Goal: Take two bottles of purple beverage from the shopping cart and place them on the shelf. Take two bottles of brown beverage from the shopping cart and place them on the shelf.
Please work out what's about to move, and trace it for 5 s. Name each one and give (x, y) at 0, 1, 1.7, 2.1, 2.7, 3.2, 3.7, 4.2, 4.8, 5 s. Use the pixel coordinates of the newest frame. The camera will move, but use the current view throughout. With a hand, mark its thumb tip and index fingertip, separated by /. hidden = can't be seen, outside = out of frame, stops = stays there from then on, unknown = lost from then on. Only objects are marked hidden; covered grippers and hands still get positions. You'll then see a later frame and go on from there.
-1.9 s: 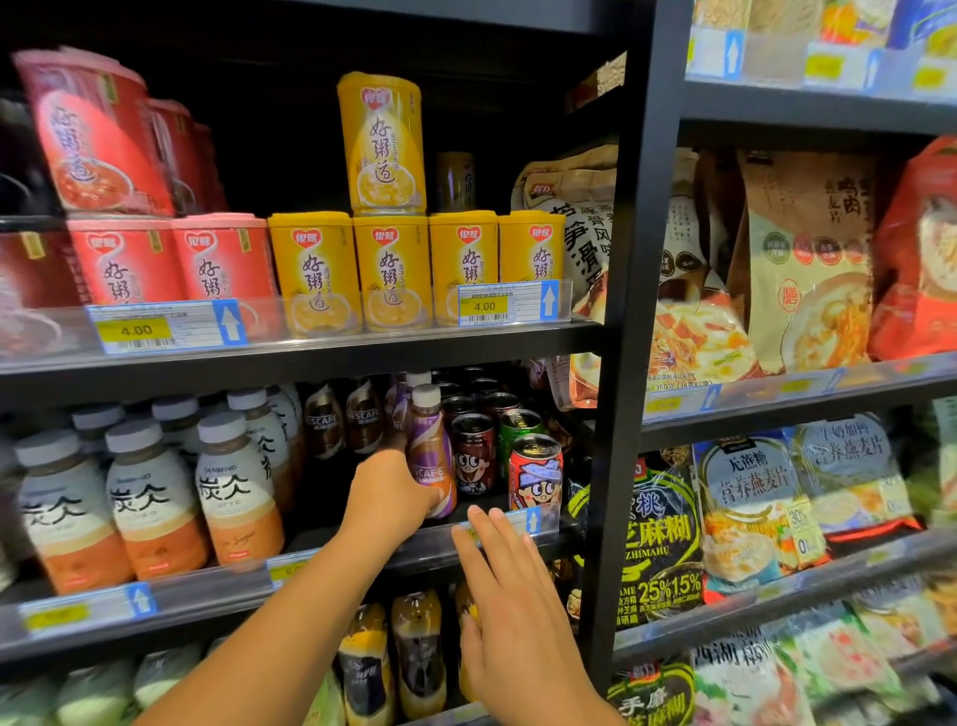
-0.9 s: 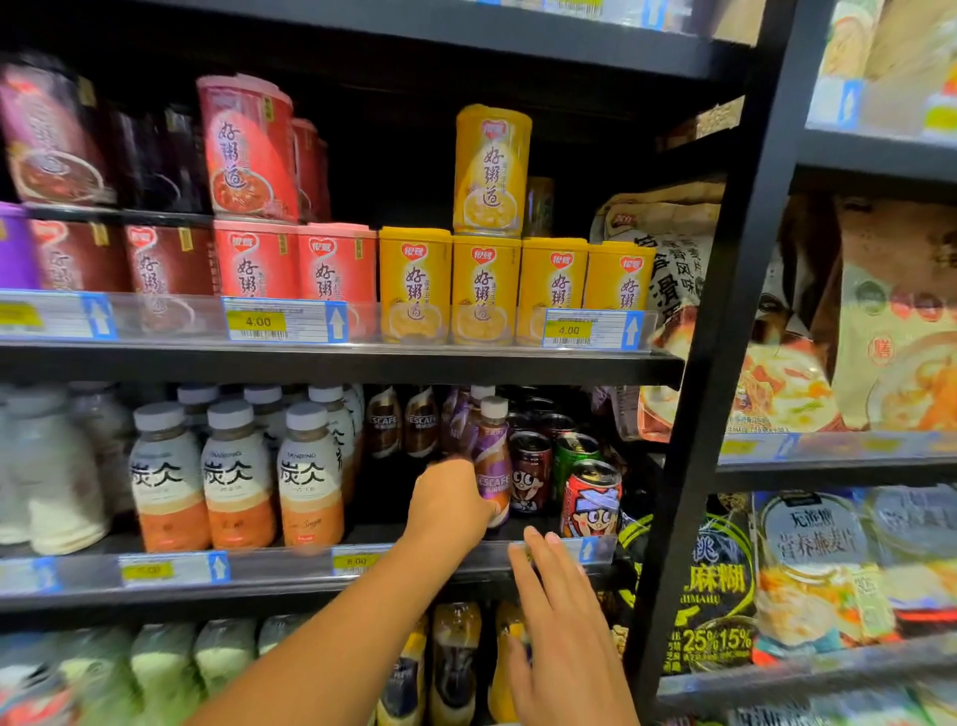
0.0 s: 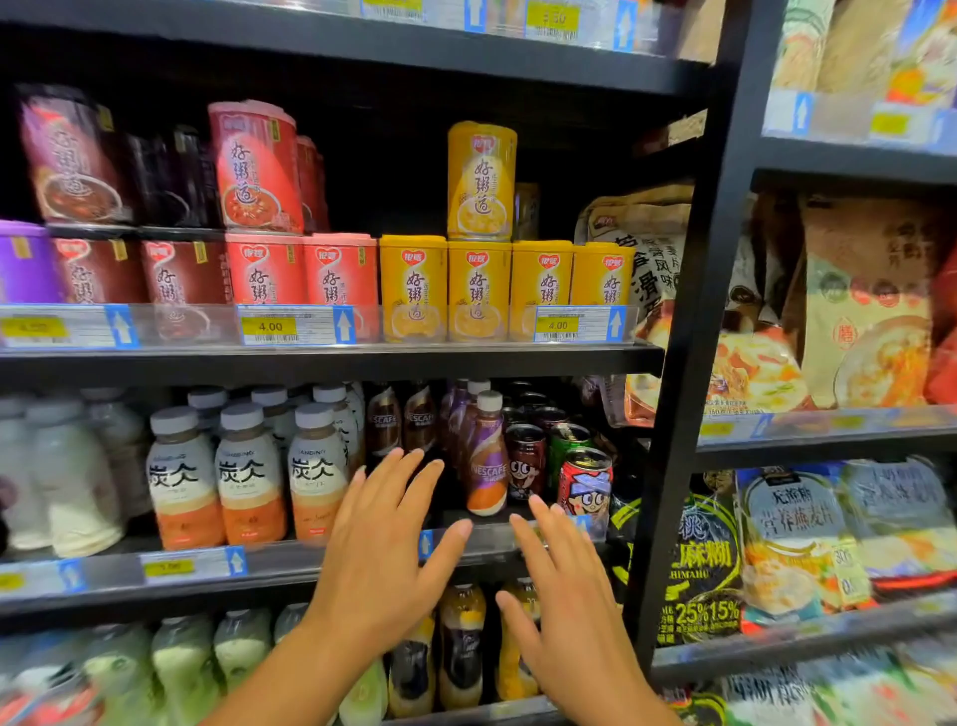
brown Nescafe bottle: hidden outside outside outside outside outside (580, 640) (359, 529) (380, 458) (389, 444)
brown Nescafe bottle: hidden outside outside outside outside outside (758, 657) (514, 535) (459, 459) (448, 441)
left hand: (463, 517)/(442, 454) outside outside outside outside outside (637, 696)/(591, 604) (388, 564)/(343, 493) (405, 466)/(373, 437) (416, 453)/(375, 442)
right hand: (496, 582)/(514, 500) outside outside outside outside outside (719, 701)/(763, 618) (477, 558)/(537, 470) (429, 472)/(482, 407) (420, 452)/(468, 404)

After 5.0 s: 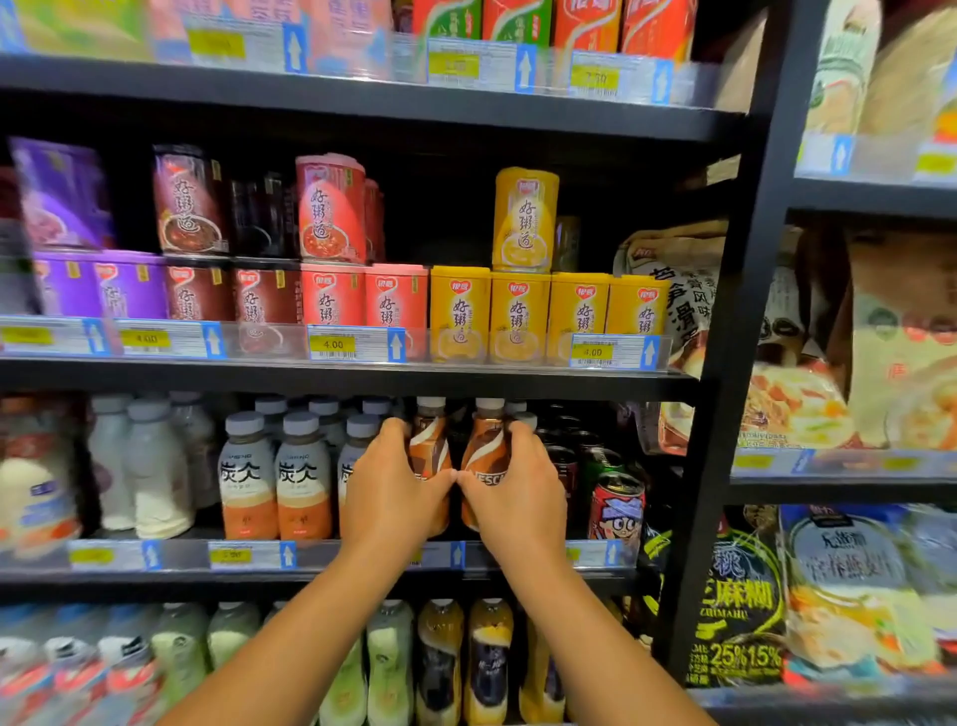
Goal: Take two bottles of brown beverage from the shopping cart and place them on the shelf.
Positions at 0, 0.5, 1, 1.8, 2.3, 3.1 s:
brown Nescafe bottle: (429, 457) (431, 469) (429, 476) (430, 476) (427, 476) (425, 458)
brown Nescafe bottle: (484, 457) (481, 468) (475, 477) (472, 476) (473, 474) (470, 455)
left hand: (455, 466)/(418, 453) (455, 489)/(418, 482) (442, 506)/(424, 477) (440, 507)/(422, 483) (439, 559)/(442, 526) (445, 532)/(450, 531)
right hand: (458, 465)/(505, 423) (459, 492)/(491, 467) (469, 499)/(493, 455) (473, 501)/(488, 470) (471, 542)/(466, 511) (462, 524)/(460, 524)

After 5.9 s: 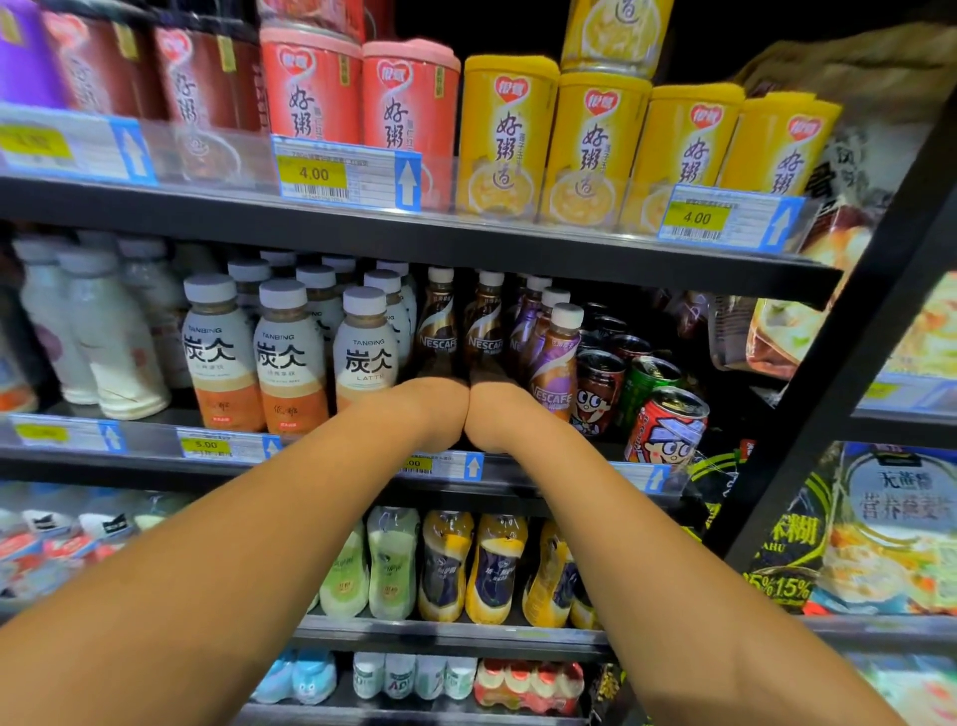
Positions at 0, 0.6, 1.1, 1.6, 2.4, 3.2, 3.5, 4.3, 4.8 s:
brown Nescafe bottle: hidden hidden hidden hidden outside outside outside outside (677, 618)
brown Nescafe bottle: hidden hidden hidden hidden outside outside outside outside (930, 667)

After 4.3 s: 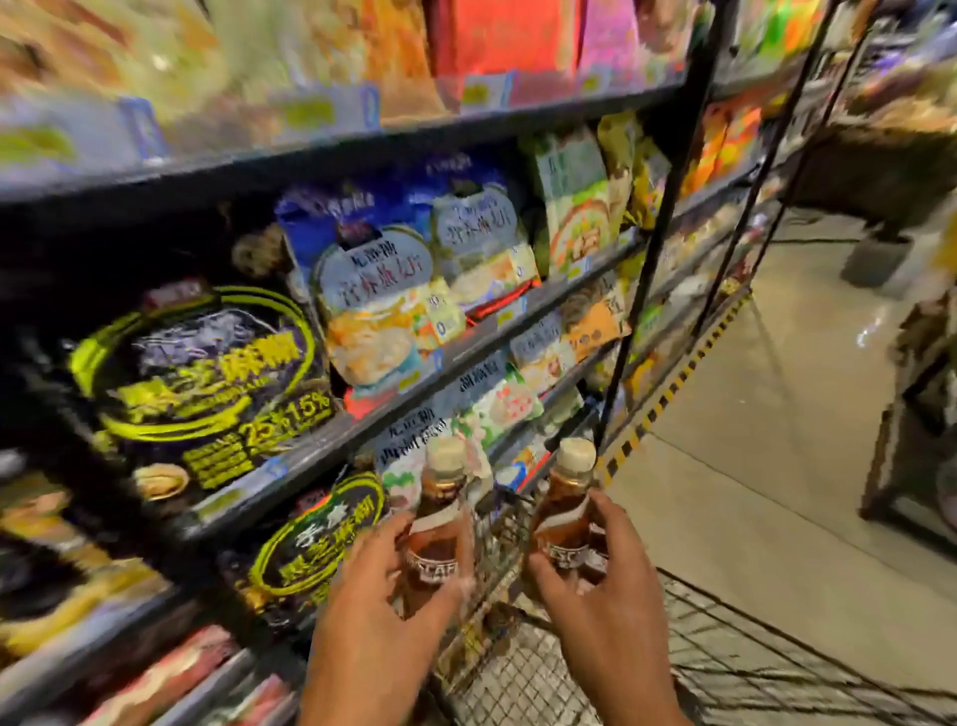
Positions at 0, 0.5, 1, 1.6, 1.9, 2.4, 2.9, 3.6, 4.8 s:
brown Nescafe bottle: (437, 531) hidden hidden hidden outside outside outside outside outside
brown Nescafe bottle: (562, 521) outside outside outside outside outside outside outside outside
right hand: (530, 566)/(570, 498) outside unknown

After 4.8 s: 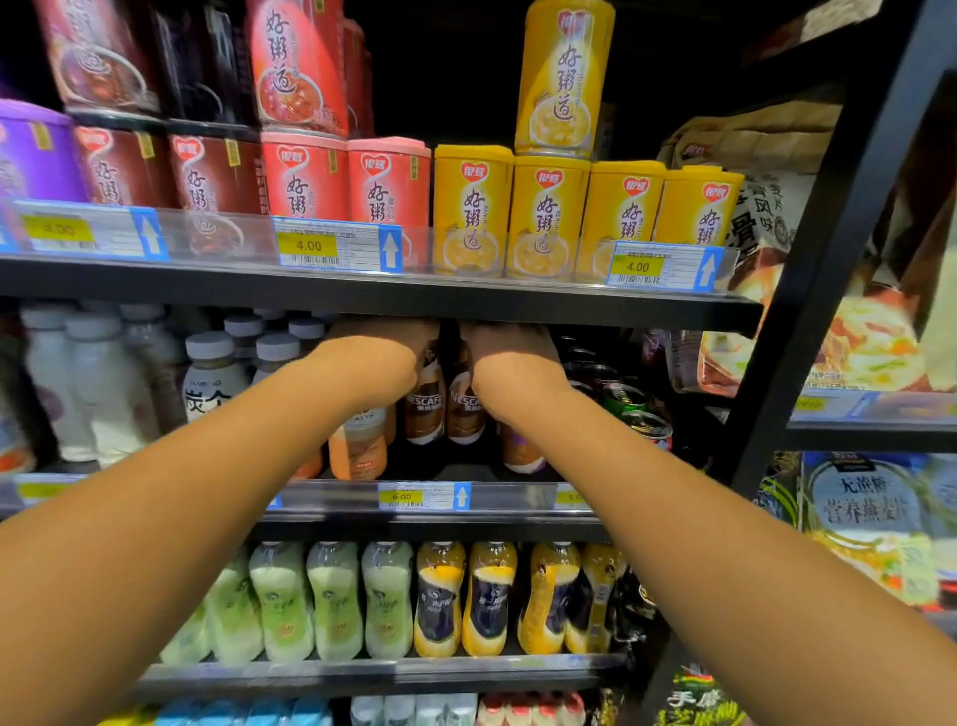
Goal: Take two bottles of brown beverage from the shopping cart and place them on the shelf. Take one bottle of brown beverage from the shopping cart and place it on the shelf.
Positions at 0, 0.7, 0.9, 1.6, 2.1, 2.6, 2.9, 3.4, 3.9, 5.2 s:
brown Nescafe bottle: (425, 394) (420, 392) (421, 394) (421, 393) (422, 382) (422, 371) stops
brown Nescafe bottle: (465, 398) (465, 390) (466, 389) (465, 390) (467, 383) stops
left hand: (419, 350)/(429, 322) (423, 327)/(427, 318) (429, 312)/(427, 297) (431, 336)/(428, 323) (434, 412)/(417, 382) (379, 594)/(375, 476) outside/(451, 615) outside outside outside
right hand: (478, 357)/(478, 334) (479, 332)/(466, 315) (471, 336)/(467, 318) (476, 328)/(474, 318) (444, 411)/(458, 370) (453, 598)/(487, 492) outside/(681, 695) outside outside outside

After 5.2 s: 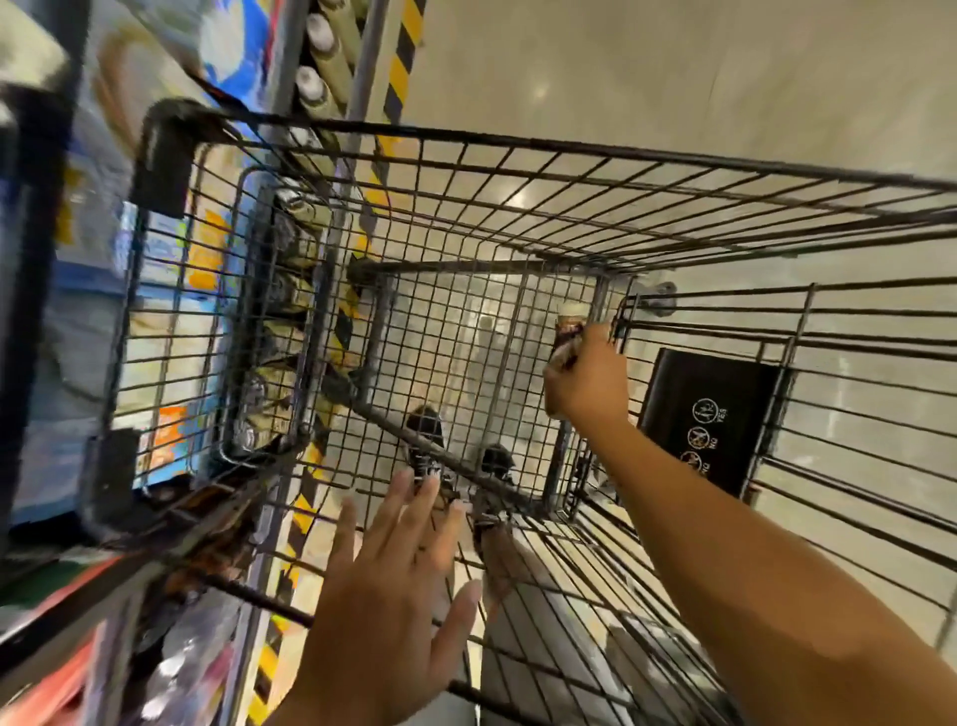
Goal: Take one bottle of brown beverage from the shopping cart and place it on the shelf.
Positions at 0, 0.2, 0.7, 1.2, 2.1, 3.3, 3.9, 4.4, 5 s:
left hand: (473, 587)/(459, 512) (469, 584)/(456, 506) outside/(326, 600) unknown
right hand: (552, 368)/(575, 344) (532, 379)/(558, 334) unknown

